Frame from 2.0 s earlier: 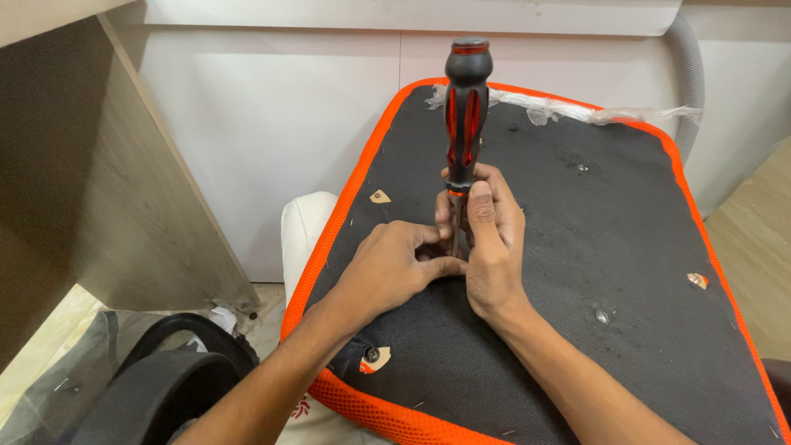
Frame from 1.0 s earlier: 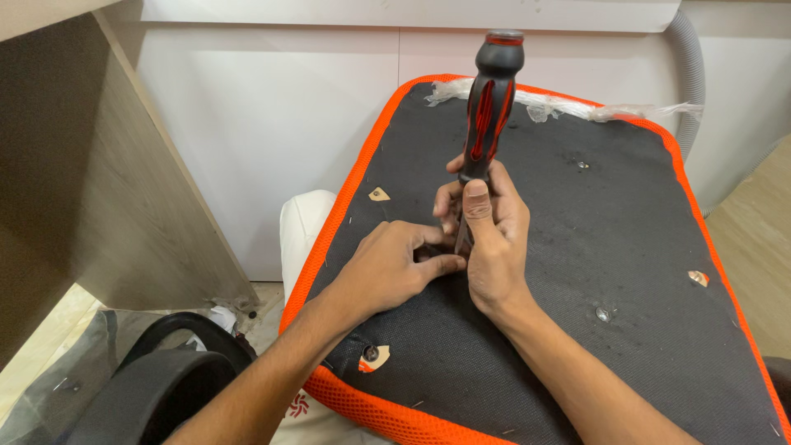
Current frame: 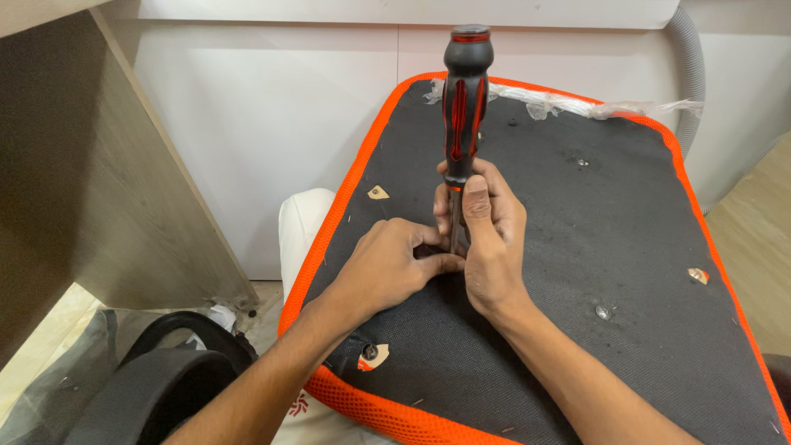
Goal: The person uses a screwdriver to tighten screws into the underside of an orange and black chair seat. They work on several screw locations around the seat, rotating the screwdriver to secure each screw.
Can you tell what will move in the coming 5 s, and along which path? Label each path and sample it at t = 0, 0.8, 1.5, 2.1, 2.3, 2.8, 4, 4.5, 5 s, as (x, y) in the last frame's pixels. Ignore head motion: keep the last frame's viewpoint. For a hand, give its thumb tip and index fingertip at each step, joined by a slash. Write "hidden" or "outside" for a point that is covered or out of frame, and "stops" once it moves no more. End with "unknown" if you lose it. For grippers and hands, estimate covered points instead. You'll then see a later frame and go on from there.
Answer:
black and red screwdriver: (461, 141) (476, 138) (460, 139) (479, 138) (477, 138) (482, 139) (493, 141) (485, 142) (481, 141)
right hand: (475, 179)/(442, 169) (476, 174)/(451, 168) (471, 184)/(460, 163) (466, 181)/(453, 168) (471, 177)/(448, 171) (477, 179)/(451, 170) (469, 182)/(468, 161) (470, 183)/(467, 163) (463, 187)/(460, 170)

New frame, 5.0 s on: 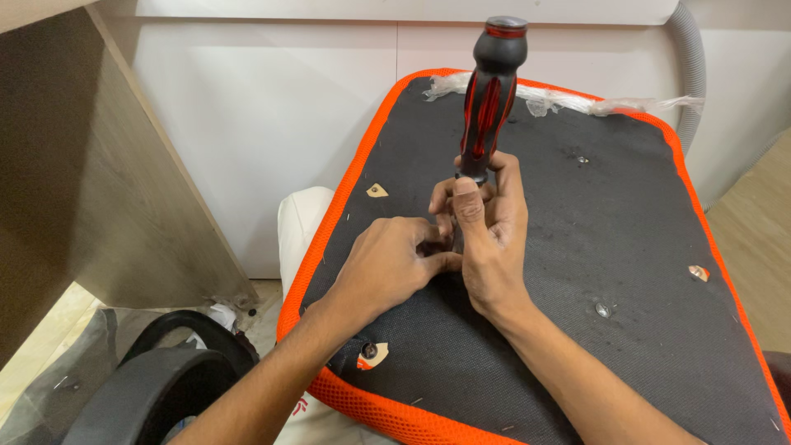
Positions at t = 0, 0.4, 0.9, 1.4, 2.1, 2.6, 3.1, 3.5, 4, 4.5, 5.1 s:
black and red screwdriver: (481, 137) (471, 136) (466, 137) (451, 139) (462, 137) (472, 140) (483, 141) (472, 158) (465, 164) stops
small dark screw: hidden hidden hidden hidden hidden hidden hidden hidden (392, 217) (382, 197) (371, 175)
left hand: (459, 262)/(441, 254) (459, 260)/(439, 253) (454, 259)/(441, 256) (458, 258)/(445, 251) (458, 266)/(454, 258) (457, 273)/(452, 262) (450, 258)/(458, 248) (418, 208)/(428, 202) (398, 228)/(412, 209) (372, 218)/(386, 204) (370, 175)/(372, 150)
right hand: (462, 183)/(459, 166) (455, 188)/(464, 154) (459, 187)/(462, 152) (457, 189)/(453, 155) (475, 180)/(443, 170) (476, 180)/(447, 174) (483, 167)/(462, 169) (472, 172)/(456, 180) (462, 178)/(455, 178) stops

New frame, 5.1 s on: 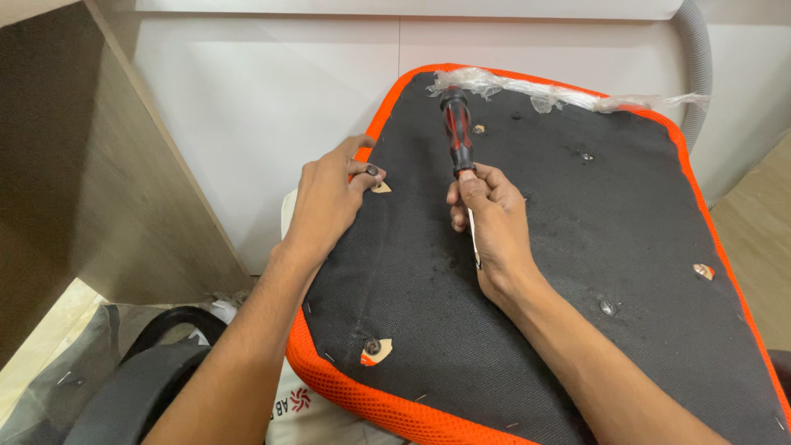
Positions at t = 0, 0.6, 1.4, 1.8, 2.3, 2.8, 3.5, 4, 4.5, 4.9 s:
black and red screwdriver: (462, 158) (471, 153) (471, 158) (467, 123) (443, 77) (436, 71) (411, 67) (418, 67) (396, 68) (387, 66)
small dark screw: (372, 171) (379, 168) hidden hidden (390, 162) (384, 160) hidden hidden hidden hidden
left hand: (371, 171)/(373, 145) (383, 177)/(385, 161) (385, 178)/(377, 173) (387, 175)/(384, 164) (388, 171)/(386, 161) (389, 172)/(381, 154) (388, 150)/(390, 148) (383, 152)/(389, 147) (380, 143)/(384, 138) (378, 151)/(388, 156)
right hand: (465, 172)/(455, 172) (469, 167)/(461, 166) (470, 168)/(462, 167) (448, 137)/(455, 126) (425, 96)/(433, 60) (414, 97)/(426, 61) (389, 120)/(384, 118) (389, 122)/(380, 125) (375, 127)/(382, 134) (379, 125)/(376, 124)

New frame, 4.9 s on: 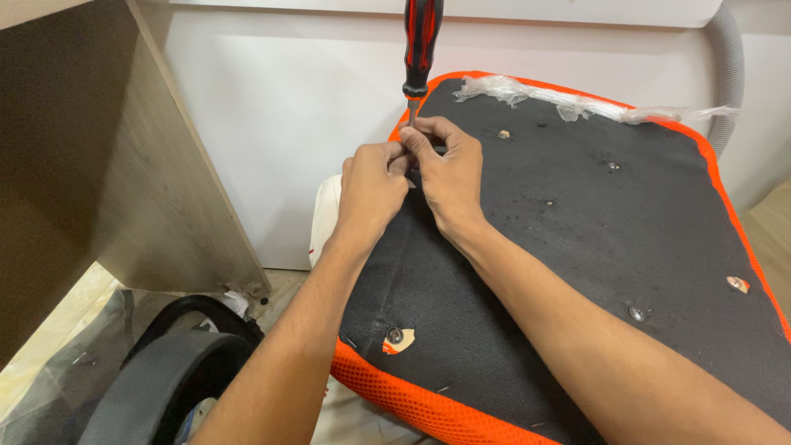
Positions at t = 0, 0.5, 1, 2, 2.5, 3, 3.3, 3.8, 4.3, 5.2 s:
black and red screwdriver: (417, 74) (418, 73) (409, 76) (439, 79) (430, 79) (431, 80) (439, 83) (438, 82) (430, 83) (453, 85)
right hand: (405, 130)/(402, 130) (408, 129)/(397, 129) (405, 133)/(396, 133) (408, 132)/(414, 141) (411, 128)/(407, 133) (410, 131)/(407, 136) (406, 132)/(414, 143) (412, 130)/(413, 136) (405, 131)/(413, 141) (421, 131)/(408, 130)

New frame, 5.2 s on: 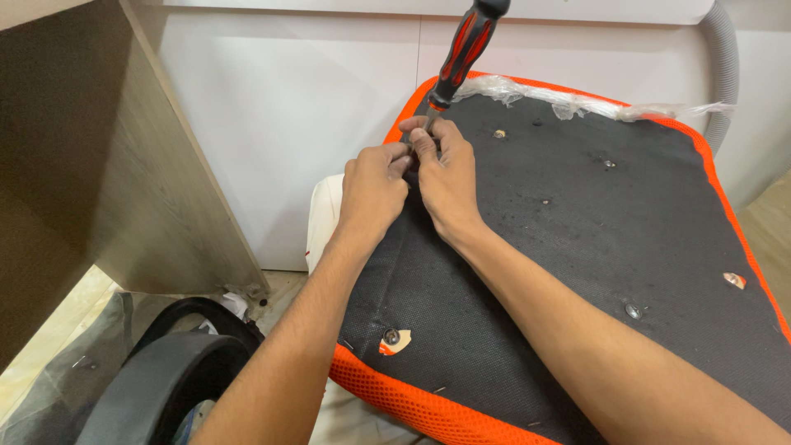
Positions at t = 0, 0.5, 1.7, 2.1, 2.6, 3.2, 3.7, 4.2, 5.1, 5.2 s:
black and red screwdriver: (449, 84) (423, 83) (413, 80) (402, 85) (423, 85) (426, 89) (448, 90) (444, 86) (399, 87) (401, 86)
right hand: (417, 130)/(404, 129) (402, 133)/(402, 134) (402, 134)/(398, 131) (395, 139)/(402, 143) (398, 135)/(409, 142) (399, 136)/(410, 148) (416, 131)/(409, 138) (419, 128)/(407, 137) (394, 141)/(402, 148) (395, 139)/(398, 134)

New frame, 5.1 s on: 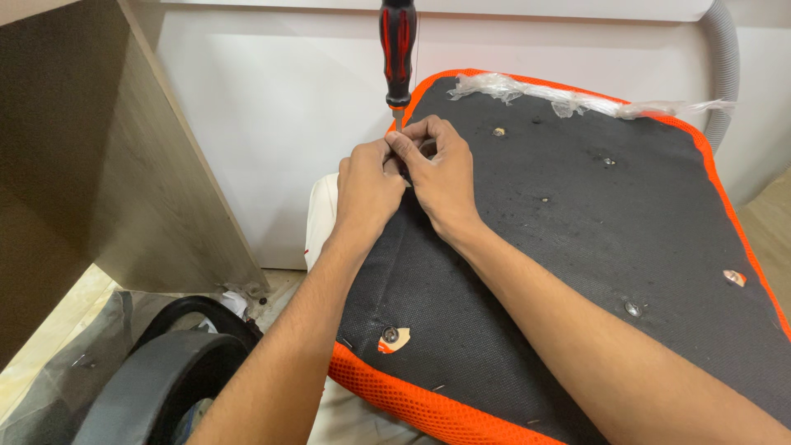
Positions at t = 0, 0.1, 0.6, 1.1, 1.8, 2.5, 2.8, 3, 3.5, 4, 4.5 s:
black and red screwdriver: (398, 84) (400, 83) (417, 87) (426, 86) (441, 90) (447, 93) (441, 90) (433, 91) (400, 87) stops
left hand: (392, 156)/(401, 157) (394, 153)/(401, 156) (396, 155)/(403, 150) (399, 155)/(406, 152) (396, 159)/(408, 158) (402, 159)/(414, 147) (411, 158)/(411, 159) (401, 160)/(411, 149) (391, 156)/(401, 160) stops
right hand: (393, 138)/(401, 145) (393, 137)/(397, 131) (394, 136)/(403, 144) (399, 134)/(411, 143) (403, 132)/(404, 137) (416, 122)/(402, 136) (406, 131)/(410, 146) (408, 125)/(398, 137) (393, 133)/(389, 129) (395, 134)/(392, 128) (393, 134)/(396, 129)

